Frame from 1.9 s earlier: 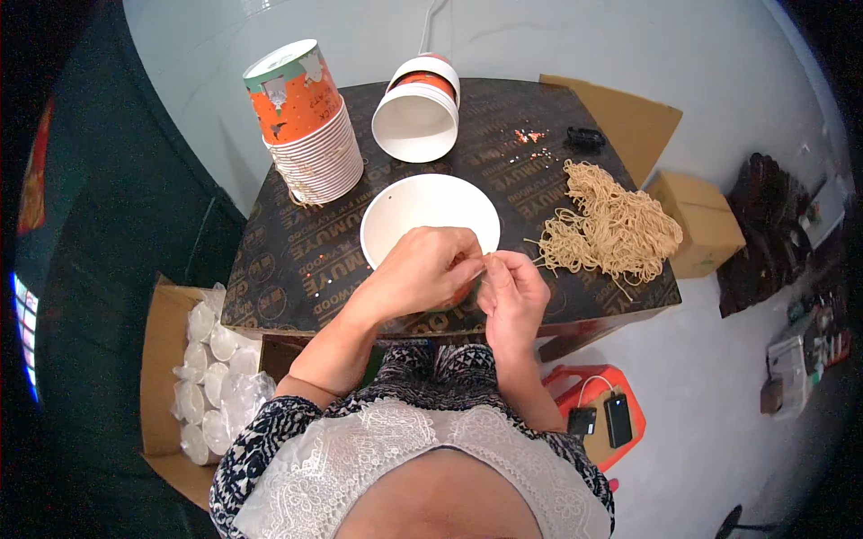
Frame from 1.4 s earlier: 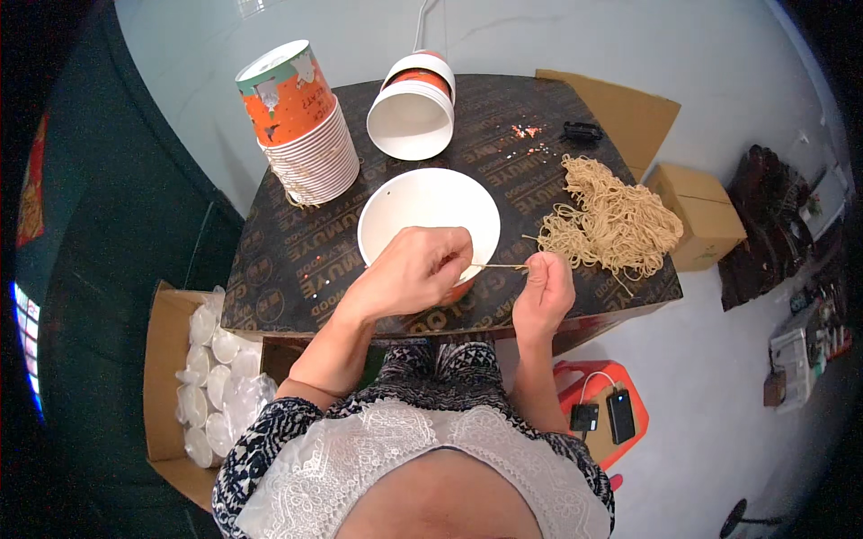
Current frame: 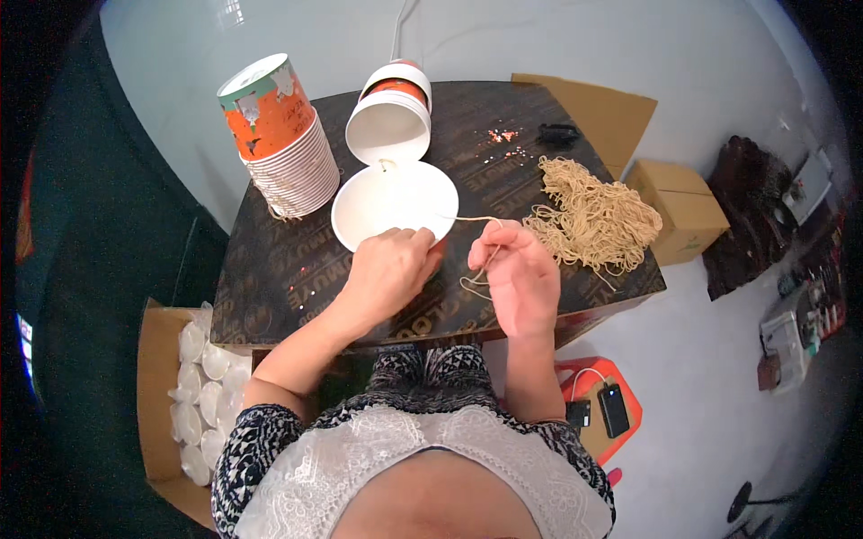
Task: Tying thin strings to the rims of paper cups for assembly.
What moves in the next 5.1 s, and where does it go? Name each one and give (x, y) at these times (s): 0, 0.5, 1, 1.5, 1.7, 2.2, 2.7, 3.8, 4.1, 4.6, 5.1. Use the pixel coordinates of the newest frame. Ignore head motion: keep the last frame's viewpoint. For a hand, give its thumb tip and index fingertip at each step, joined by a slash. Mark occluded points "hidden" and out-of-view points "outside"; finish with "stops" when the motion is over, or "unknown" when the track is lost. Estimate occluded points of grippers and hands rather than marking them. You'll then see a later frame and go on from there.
orange paper cup with white interior: (395, 220) (402, 221) (402, 221) (405, 220) (405, 223) (398, 233) stops
thin tan string: (494, 222) (481, 223) (459, 237) (466, 223) (468, 223) (463, 217) (465, 216) (461, 213) (460, 213) (463, 216) (463, 228)
left hand: (430, 260)/(425, 241) (455, 297)/(455, 281) (431, 304)/(425, 306) (377, 256)/(375, 240) (375, 266)/(375, 248) (390, 281)/(383, 265) (391, 256)/(392, 239) (418, 249)/(416, 251) (406, 240)/(410, 242) (420, 269)/(424, 270) (426, 246)/(403, 262)
right hand: (517, 257)/(491, 236) (531, 243)/(502, 232) (451, 293)/(444, 274) (442, 287)/(448, 286) (441, 284)/(449, 288) (444, 288)/(454, 294) (440, 285)/(451, 290) (445, 280)/(450, 269) (439, 275)/(445, 271) (441, 269)/(444, 269) (449, 273)/(453, 270)

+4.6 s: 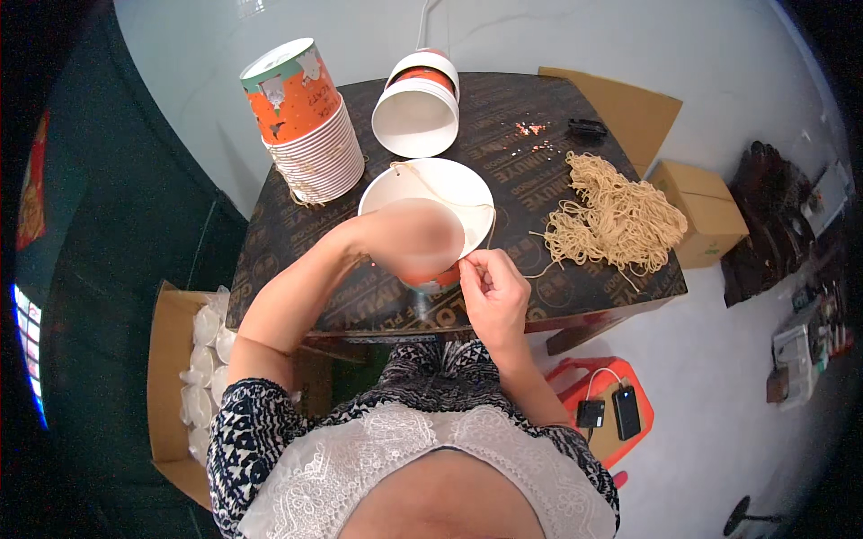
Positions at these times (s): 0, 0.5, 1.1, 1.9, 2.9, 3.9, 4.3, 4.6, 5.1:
thin tan string: (491, 208) (491, 220) (495, 219) (481, 238) (468, 236) (464, 233) (467, 242) (464, 249) (461, 248)
left hand: (445, 260)/(448, 261) (453, 237)/(428, 252) (471, 246)/(459, 250) (469, 250)/(467, 247) (464, 256)/(460, 242) (464, 243)/(456, 239) (460, 242)/(456, 243) (455, 231)/(450, 236) (459, 240)/(451, 244)
right hand: (466, 261)/(470, 261) (474, 266)/(479, 263) (479, 267)/(479, 260) (497, 220)/(496, 212) (480, 241)/(478, 236) (471, 245)/(472, 241) (479, 255)/(489, 254) (482, 273)/(485, 272) (478, 249)/(475, 248)

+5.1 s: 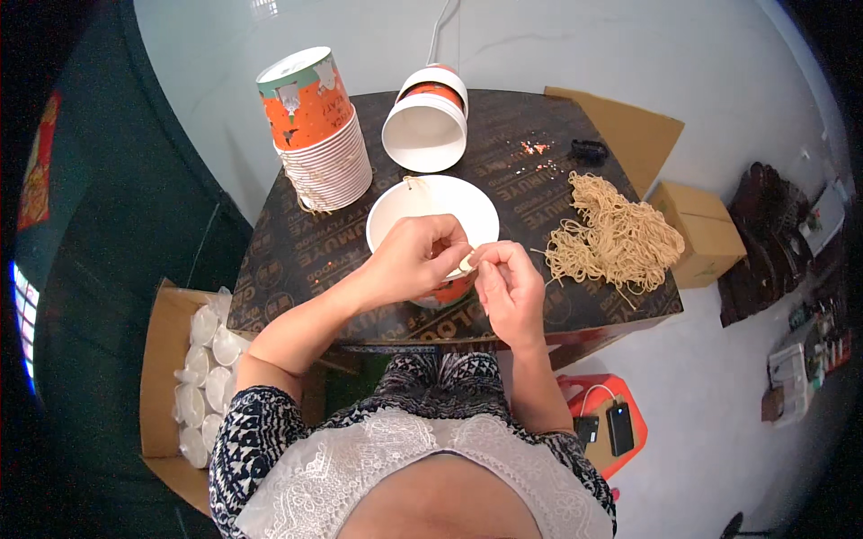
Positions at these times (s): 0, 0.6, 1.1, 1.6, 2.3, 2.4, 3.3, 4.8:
orange paper cup with white interior: (433, 237) (438, 236) (441, 238) (441, 239) (442, 240) (447, 238) (199, 198) (303, 95)
thin tan string: (465, 261) (466, 234) (457, 230) (458, 229) (466, 211) (470, 217) (273, 249) hidden
left hand: (464, 254)/(456, 258) (457, 282)/(453, 275) (457, 272)/(456, 271) (460, 281)/(455, 276) (435, 282)/(431, 281) (435, 275)/(426, 253) (235, 219)/(151, 208) (371, 122)/(371, 96)
right hand: (481, 263)/(479, 262) (481, 265)/(485, 264) (475, 278)/(478, 277) (478, 276)/(478, 281) (489, 268)/(489, 254) (482, 276)/(483, 260) (460, 279)/(453, 253) (446, 295)/(438, 287)

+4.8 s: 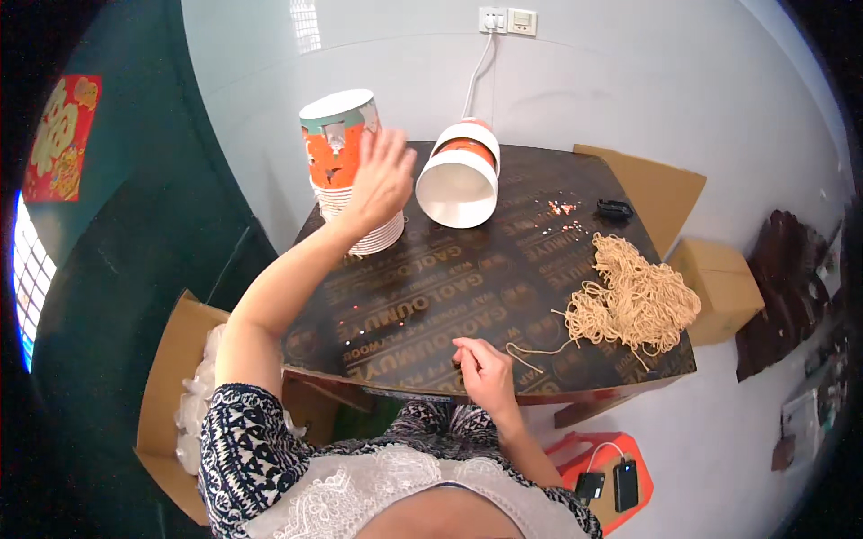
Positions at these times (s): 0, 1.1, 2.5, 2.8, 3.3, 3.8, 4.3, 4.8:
orange paper cup with white interior: (457, 189) (462, 211) (482, 296) stops
thin tan string: (538, 352) (538, 352) (561, 344) (547, 352) (562, 357) (570, 349) stops
left hand: (409, 174)/(411, 148) (440, 184)/(466, 170) (410, 311)/(412, 295) (452, 358)/(465, 349) (488, 359)/(481, 361) (450, 327)/(452, 341) (461, 311)/(459, 317) (497, 320)/(515, 311)
right hand: (467, 349)/(460, 340) (458, 356)/(453, 345) (520, 356)/(516, 363) (514, 361)/(491, 370) (500, 368)/(499, 369) (524, 348)/(528, 351) (519, 342)/(523, 343) (514, 334)/(520, 334)

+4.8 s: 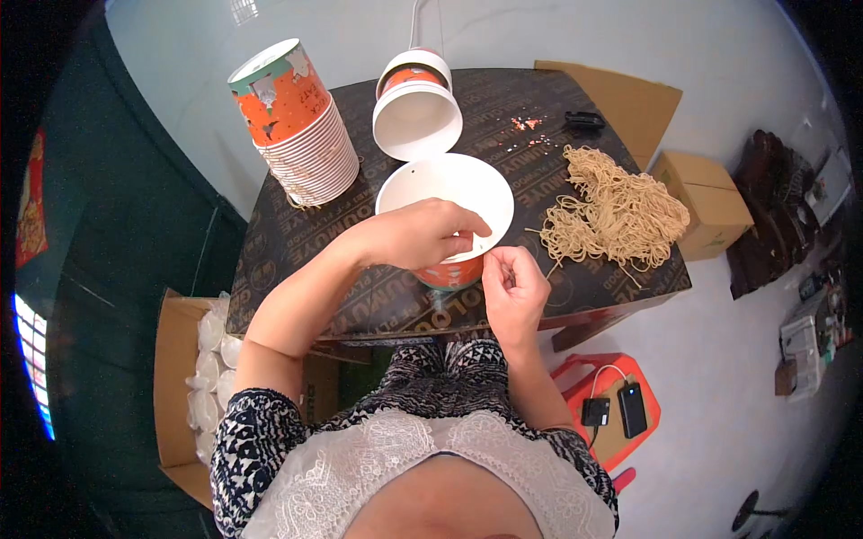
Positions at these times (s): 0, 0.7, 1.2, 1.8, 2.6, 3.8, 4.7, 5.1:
orange paper cup with white interior: (445, 220) (419, 237) (414, 238) (417, 234) (420, 227) (431, 225) (460, 233) (453, 234)
thin tan string: (552, 269) (538, 277) (529, 272) (471, 250) (472, 240) (460, 233) (492, 264) (482, 270)
left hand: (464, 247)/(483, 234) (437, 260)/(432, 264) (449, 262)/(450, 269) unknown
right hand: (486, 259)/(491, 259) (465, 278)/(469, 280) (458, 278)/(462, 282) (483, 239)/(476, 227) (469, 244)/(470, 238) (472, 245)/(471, 242) (500, 269)/(518, 249) (494, 277)/(496, 273)

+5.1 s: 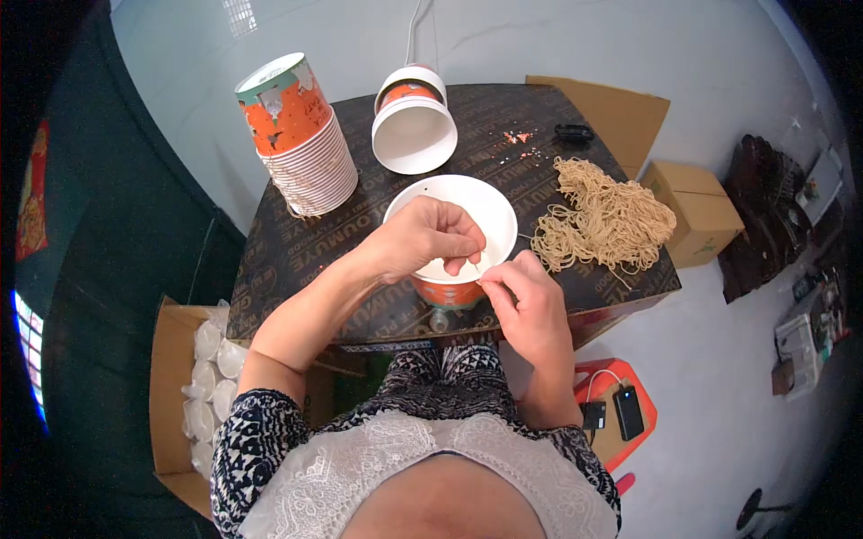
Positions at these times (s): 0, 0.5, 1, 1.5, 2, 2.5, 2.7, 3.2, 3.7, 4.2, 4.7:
orange paper cup with white interior: (450, 241) (447, 238) (447, 236) (446, 238) (435, 233) (402, 234) (420, 233) (437, 243) (435, 244) (431, 240) (442, 231)
thin tan string: (479, 274) (484, 272) (491, 267) (485, 246) (492, 217) (490, 227) (458, 217) (488, 271) (495, 237) (490, 255) (496, 254)
left hand: (475, 248)/(479, 249) (482, 252)/(491, 227) (477, 261)/(480, 256) (479, 267)/(481, 264) (436, 230)/(432, 230) (398, 194)/(392, 198) (447, 212)/(439, 215) (479, 278)/(477, 278) (481, 268)/(475, 270) (484, 259)/(477, 264) (489, 267)/(483, 269)
right hand: (490, 280)/(492, 276) (491, 258)/(497, 238) (505, 249)/(504, 244) (496, 241)/(490, 225) (521, 234)/(515, 235) (600, 190)/(604, 195) (554, 208)/(550, 200) (493, 275)/(496, 265) (521, 202)/(521, 188) (502, 275)/(506, 260) (496, 270)/(499, 258)

